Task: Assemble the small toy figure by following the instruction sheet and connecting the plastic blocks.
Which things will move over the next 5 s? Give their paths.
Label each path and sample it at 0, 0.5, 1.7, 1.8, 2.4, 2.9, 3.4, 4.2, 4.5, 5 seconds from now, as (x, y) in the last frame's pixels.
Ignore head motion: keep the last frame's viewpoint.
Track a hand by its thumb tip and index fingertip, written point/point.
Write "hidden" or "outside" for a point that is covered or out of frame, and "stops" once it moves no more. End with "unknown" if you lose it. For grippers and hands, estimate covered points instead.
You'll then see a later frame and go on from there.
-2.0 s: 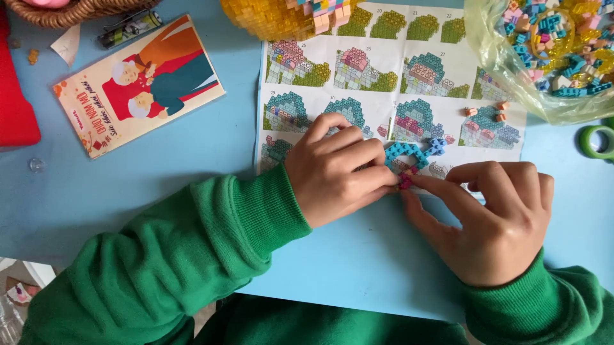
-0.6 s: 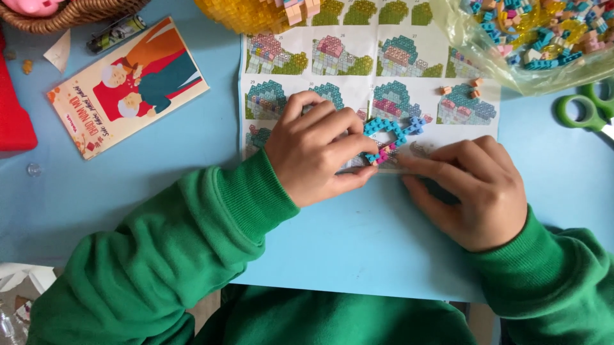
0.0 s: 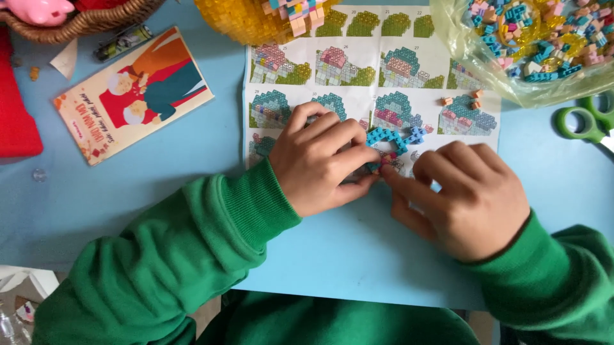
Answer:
blue and pink ring-shaped block assembly: (389, 146) (384, 135) (382, 157) (380, 165) (386, 173) (386, 144) (386, 141) (380, 143) stops
tiny peach block: (447, 102) (447, 102) (447, 102) (447, 102) (447, 102) (447, 109) (470, 132) (476, 136) stops
left hand: (378, 164)/(370, 159) (356, 155)/(369, 153) (379, 152)/(385, 158) (381, 158)/(388, 161) (385, 169)/(390, 170) (376, 142)/(384, 149) (373, 146)/(380, 142) (368, 151)/(373, 146) (367, 155)/(376, 146) (361, 160)/(374, 149)
right hand: (394, 180)/(388, 172) (406, 157)/(411, 139) (410, 179)/(412, 165) (410, 179)/(410, 166) (410, 188)/(404, 168) (451, 120)/(465, 94) (479, 134)/(478, 108) (506, 118)/(520, 99) (497, 122)/(484, 113) (560, 93)/(611, 58)

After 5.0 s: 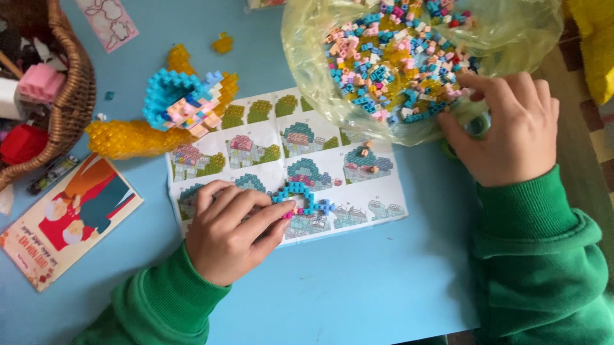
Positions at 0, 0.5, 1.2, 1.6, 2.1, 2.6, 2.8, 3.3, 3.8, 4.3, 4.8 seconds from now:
tiny peach block: hidden hidden hidden hidden hidden hidden hidden (459, 73) (490, 78) (390, 166) (318, 230)
left hand: (287, 214)/(293, 203) (282, 218)/(288, 210) (280, 219)/(288, 211) (281, 222)/(288, 210) (283, 228)/(287, 212) (283, 225)/(288, 210) (283, 225)/(289, 208) (285, 225)/(290, 209) (285, 225)/(290, 210) (285, 217)/(289, 214) (277, 214)/(282, 205)
right hand: (443, 113)/(466, 81) (482, 88)/(474, 62) (432, 67)/(437, 50) (474, 70)/(465, 57) (439, 68)/(435, 59) (482, 54)/(466, 49) (481, 90)/(480, 75) (463, 75)/(472, 65) (489, 80)/(494, 70) (324, 243)/(320, 235) (319, 234)/(318, 222)

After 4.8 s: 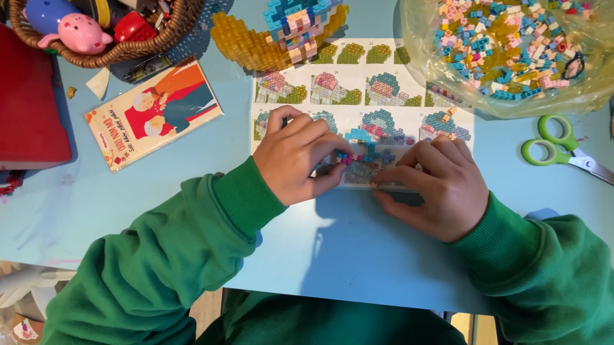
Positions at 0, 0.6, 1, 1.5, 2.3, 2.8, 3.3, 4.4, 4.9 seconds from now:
blue and pink ring-shaped block assembly: (359, 148) (365, 150) (361, 151) (361, 148) (344, 135) (360, 147) (359, 142) (366, 134) (361, 148)
tiny peach block: (374, 186) (365, 164) (360, 164) (359, 161) hidden hidden hidden hidden hidden
left hand: (343, 158)/(351, 149) (351, 161)/(350, 159) (353, 162)/(349, 161) (347, 159)/(351, 151) (341, 147)/(328, 139) (359, 161)/(353, 148) (349, 154)/(347, 143) (356, 147)/(358, 141) (354, 162)/(352, 152)
right hand: (374, 190)/(377, 177) (368, 167)/(373, 163) (361, 168)/(362, 166) (425, 145)/(422, 128) (420, 150)/(420, 136) (420, 150)/(418, 135) (473, 103)/(481, 97) outside unknown

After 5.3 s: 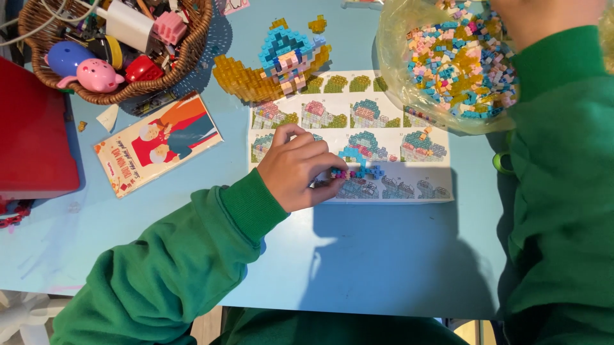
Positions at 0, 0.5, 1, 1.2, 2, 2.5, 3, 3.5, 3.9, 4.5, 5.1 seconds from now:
tiny magenta block: hidden (394, 156) (395, 154) (391, 156) (359, 178) (359, 179) (357, 178) (356, 178) (354, 178) (351, 179) (350, 184)

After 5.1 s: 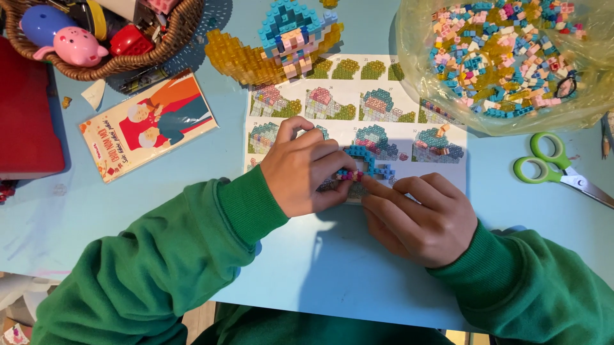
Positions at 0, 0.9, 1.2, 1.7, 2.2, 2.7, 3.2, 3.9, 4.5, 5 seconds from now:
tiny peach block: (445, 150) (444, 148) (451, 148) (430, 157) (437, 149) stops
left hand: (349, 173)/(352, 164) (358, 172)/(358, 162) (359, 174)/(359, 163) (359, 177)/(358, 165) (357, 176)/(358, 166) (350, 176)/(354, 166) (346, 182)/(347, 171) stops
right hand: (367, 206)/(369, 201) (447, 155)/(452, 132) (449, 148)/(460, 141) (429, 163)/(441, 149) (500, 113)/(501, 104) (545, 18)/outside (542, 21)/outside (555, 9)/(546, 0) (558, 10)/(544, 5) (530, 41)/(527, 36)

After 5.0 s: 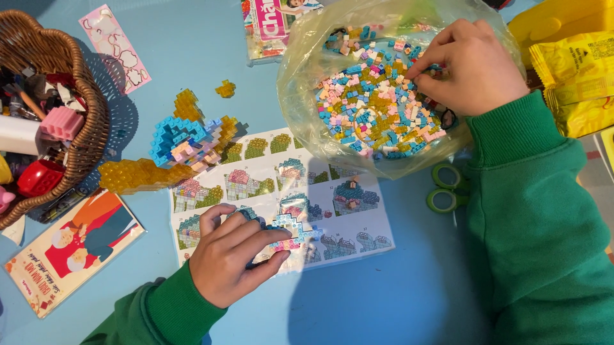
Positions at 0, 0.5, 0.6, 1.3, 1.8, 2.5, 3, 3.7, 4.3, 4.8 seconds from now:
blue and pink ring-shaped block assembly: (290, 231) (290, 231) (290, 230) (290, 231) (293, 222) (287, 218) (291, 218) stops
tiny peach block: hidden (405, 86) (406, 85) (427, 59) (385, 136) (333, 229) (313, 226) stops
left hand: (285, 250)/(286, 237) (286, 249)/(287, 236) (286, 250)/(287, 236) (286, 251)/(287, 236) (293, 234)/(277, 237) (288, 231)/(286, 221) (288, 227)/(286, 230) (299, 224)/(288, 233) (300, 226)/(288, 231) (294, 236)/(291, 229)
right hand: (418, 76)/(415, 71) (409, 90)/(411, 78) (408, 87)/(410, 77) (431, 65)/(426, 48) (313, 240)/(316, 229) (342, 237)/(336, 222) (314, 225)/(317, 219) (315, 220)/(318, 216) stops

